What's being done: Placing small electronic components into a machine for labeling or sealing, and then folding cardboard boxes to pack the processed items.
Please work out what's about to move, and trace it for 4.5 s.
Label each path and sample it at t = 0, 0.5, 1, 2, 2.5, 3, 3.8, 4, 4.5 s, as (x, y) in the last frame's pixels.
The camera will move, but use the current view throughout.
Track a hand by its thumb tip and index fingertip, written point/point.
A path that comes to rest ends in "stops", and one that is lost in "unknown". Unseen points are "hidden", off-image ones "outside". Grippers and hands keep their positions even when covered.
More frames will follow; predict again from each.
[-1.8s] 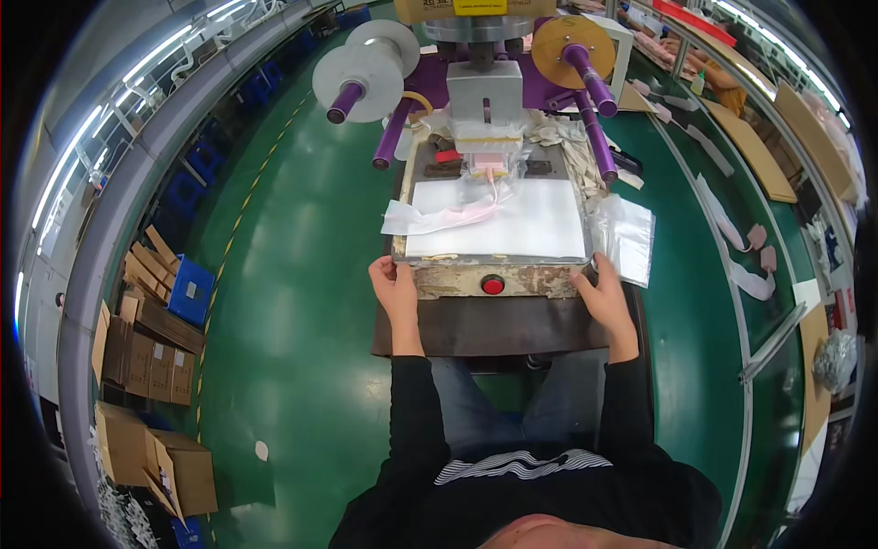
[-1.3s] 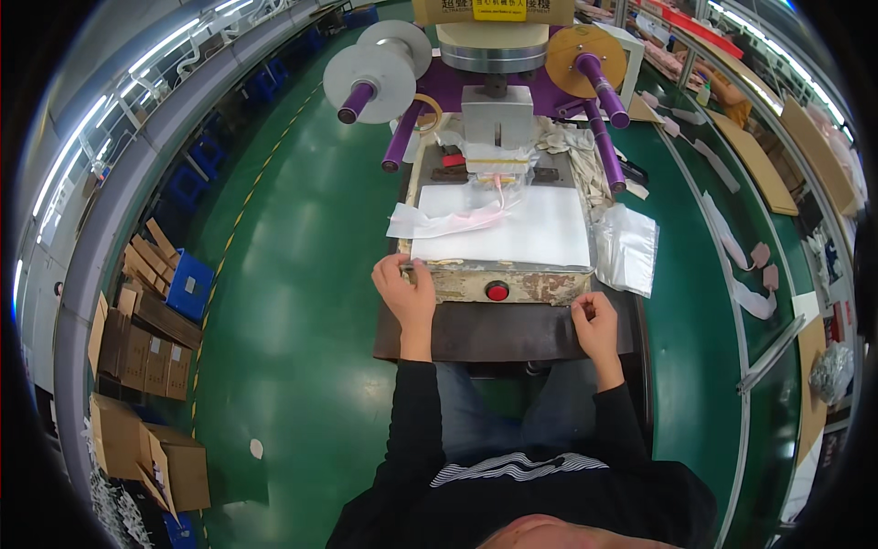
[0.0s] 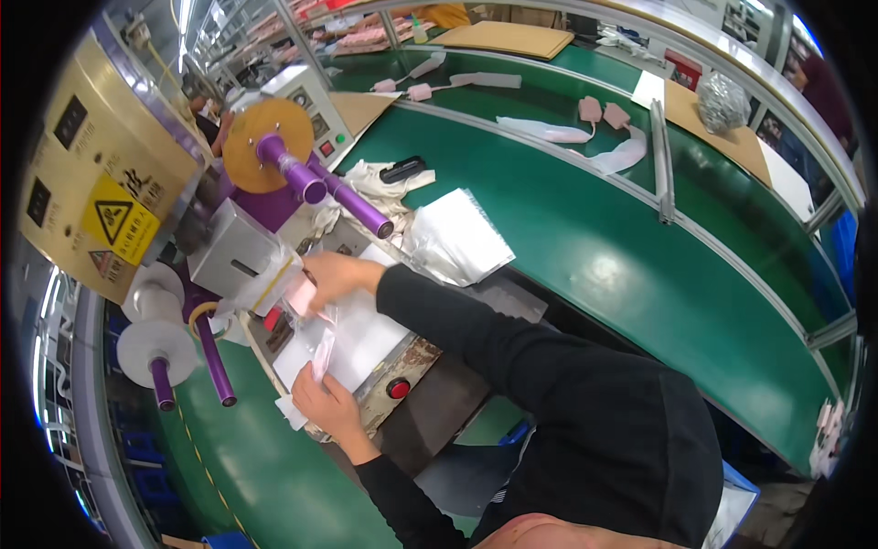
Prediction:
pink power adapter with sleeved cable: (300, 294) (550, 206) (736, 205) (750, 207) stops
pink power adapter with sleeved cable: (616, 115) (616, 115) (616, 115) (639, 92) (522, 143) (301, 308) (293, 292) (299, 289) (299, 304)
left hand: (324, 378)/(308, 364) (571, 273)/(566, 222) (511, 395)/(506, 387) (539, 298)/(536, 295) (557, 300)/(554, 280) (312, 381)/(289, 370) (333, 372)/(315, 375) (333, 374)/(313, 374) (337, 379)/(316, 378)
right hand: (314, 314)/(296, 284) (560, 191)/(528, 194) (736, 190)/(749, 183) (625, 99)/(632, 72) (558, 182)/(475, 124) (303, 304)/(313, 280) (286, 307)/(272, 278) (304, 316)/(297, 278) (311, 333)/(287, 296)

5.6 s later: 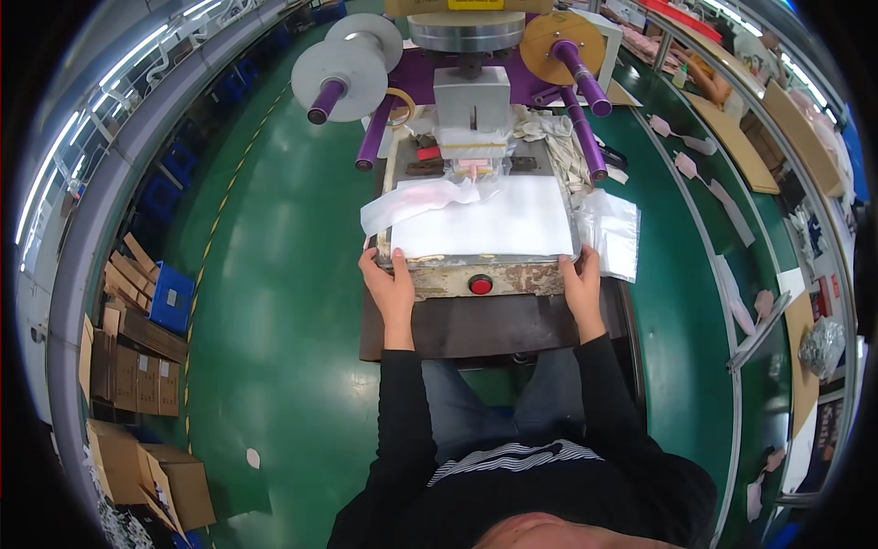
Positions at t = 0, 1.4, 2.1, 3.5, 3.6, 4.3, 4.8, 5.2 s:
pink power adapter with sleeved cable: (473, 166) (484, 152) (554, 191) (773, 481) stops
pink power adapter with sleeved cable: (764, 302) (764, 302) (764, 302) (758, 308) (760, 308) (747, 238) (597, 253) (563, 300)
left hand: (396, 250)/(373, 248) (443, 216)/(444, 198) (453, 227)/(453, 205) (456, 210)/(452, 209) (459, 210)/(455, 210) (645, 346)/(649, 267) (551, 317)/(551, 276) (566, 316)/(575, 281)
right hand: (563, 256)/(577, 246) (474, 178)/(477, 155) (475, 197)/(486, 163) (749, 312)/(762, 300) (751, 311)/(764, 300) (729, 277)/(752, 194) (592, 305)/(587, 216) (599, 329)/(561, 252)

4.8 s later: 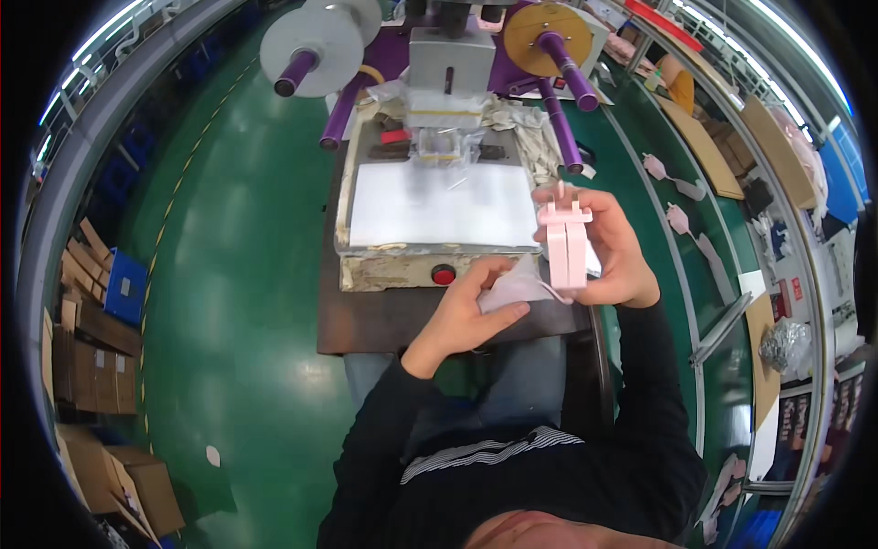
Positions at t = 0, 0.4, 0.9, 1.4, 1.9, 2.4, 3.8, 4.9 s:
pink power adapter with sleeved cable: (565, 246) (533, 291) (560, 293) (566, 289) (572, 213) (491, 193) (436, 148) (436, 148)
left hand: (518, 310)/(517, 268) (534, 310)/(542, 274) (558, 308)/(550, 261) (572, 306)/(564, 257) (547, 300)/(531, 261) (477, 277)/(471, 248) (368, 263)/(359, 273) (393, 188)/(384, 183)
right hand: (565, 299)/(564, 209) (572, 324)/(533, 245) (556, 310)/(566, 265) (562, 309)/(571, 267) (596, 204)/(556, 195) (514, 185)/(485, 183) (478, 184)/(501, 153) (462, 230)/(463, 232)

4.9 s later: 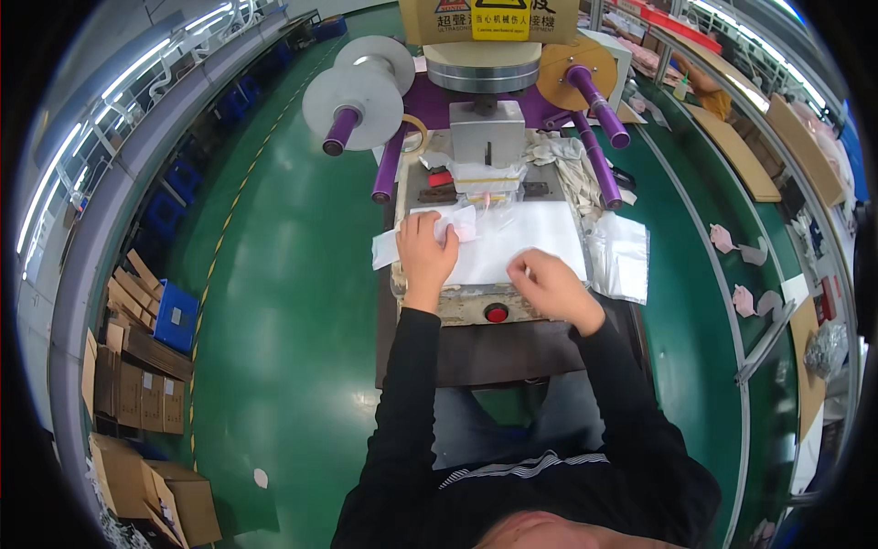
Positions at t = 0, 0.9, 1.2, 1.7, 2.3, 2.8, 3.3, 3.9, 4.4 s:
pink power adapter with sleeved cable: (490, 192) (743, 304) (798, 434) (781, 468) stops
pink power adapter with sleeved cable: (742, 299) (742, 299) (742, 299) (769, 290) (730, 243) (660, 259) (500, 194) (478, 181) (483, 189)
left hand: (450, 229)/(441, 225) (553, 276)/(550, 277) (501, 231)/(493, 239) (497, 232)/(491, 235) (673, 306)/(674, 268) (648, 345)/(648, 322) (475, 266)/(467, 244) (467, 265)/(448, 251) (430, 270)/(407, 261)
right hand: (517, 269)/(518, 270) (760, 312)/(747, 321) (799, 412)/(802, 421) (753, 297)/(765, 280) (742, 226)/(726, 211) (668, 296)/(652, 217) (506, 195)/(517, 178) (483, 183)/(492, 172) (509, 202)/(521, 174)

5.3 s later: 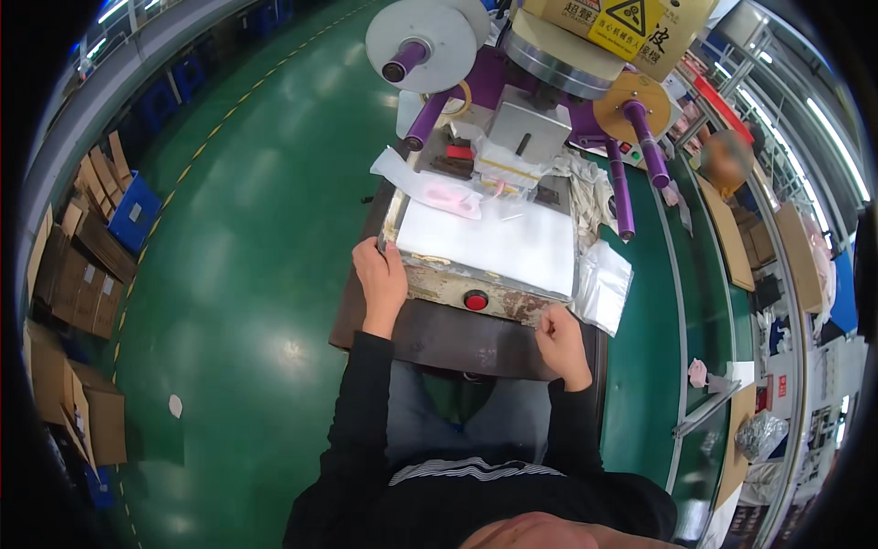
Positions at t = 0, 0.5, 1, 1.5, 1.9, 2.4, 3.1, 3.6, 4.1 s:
pink power adapter with sleeved cable: (505, 187) (503, 175) (498, 174) (724, 448) outside stops
pink power adapter with sleeved cable: (697, 372) (697, 372) (697, 372) (697, 372) (697, 372) (767, 364) (504, 176) stops
left hand: (392, 245)/(377, 235) (469, 212)/(459, 193) (470, 213)/(460, 195) (437, 196)/(424, 186) (429, 202)/(417, 190) (466, 218)/(457, 209) (468, 238)/(463, 216) (462, 252)/(449, 231) (448, 248)/(435, 226)
right hand: (540, 323)/(549, 328) (496, 186)/(509, 198) (518, 195)/(513, 211) (742, 455)/(740, 472) (705, 420)/(714, 408) (753, 365)/(757, 352) (496, 183)/(512, 176) (493, 181)/(513, 157) (493, 189)/(515, 174)

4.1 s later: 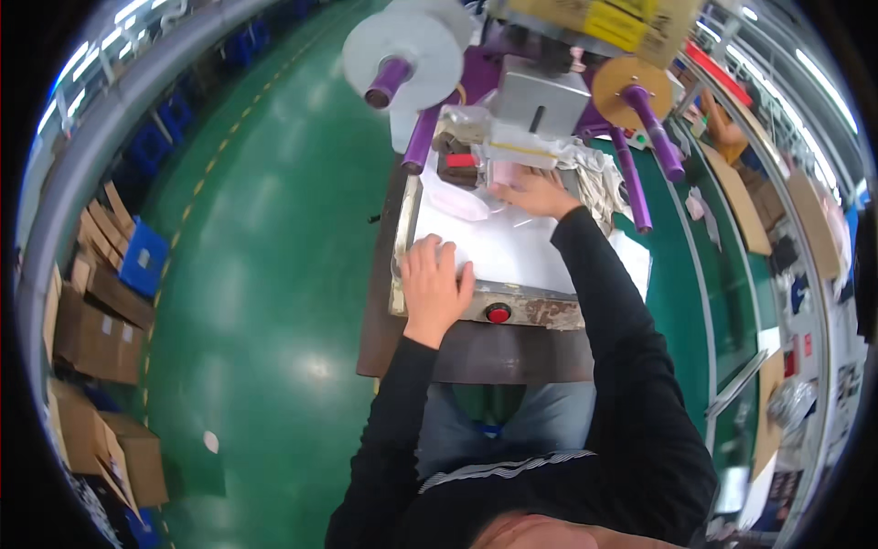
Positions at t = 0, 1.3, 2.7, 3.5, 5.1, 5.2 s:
pink power adapter with sleeved cable: (503, 173) (504, 188) (726, 350) (760, 468) stops
pink power adapter with sleeved cable: (694, 207) (694, 207) (694, 207) (694, 207) (723, 225) (725, 223)
left hand: (460, 265)/(443, 245) (394, 271)/(379, 263) (438, 227)/(424, 223) (420, 227)/(408, 220) (424, 244)/(417, 238) (426, 243)/(420, 238)
right hand: (496, 194)/(517, 173) (575, 304)/(598, 290) (737, 361)/(726, 371) (728, 324)/(720, 327) (745, 233)/(732, 222) (745, 234)/(733, 223)

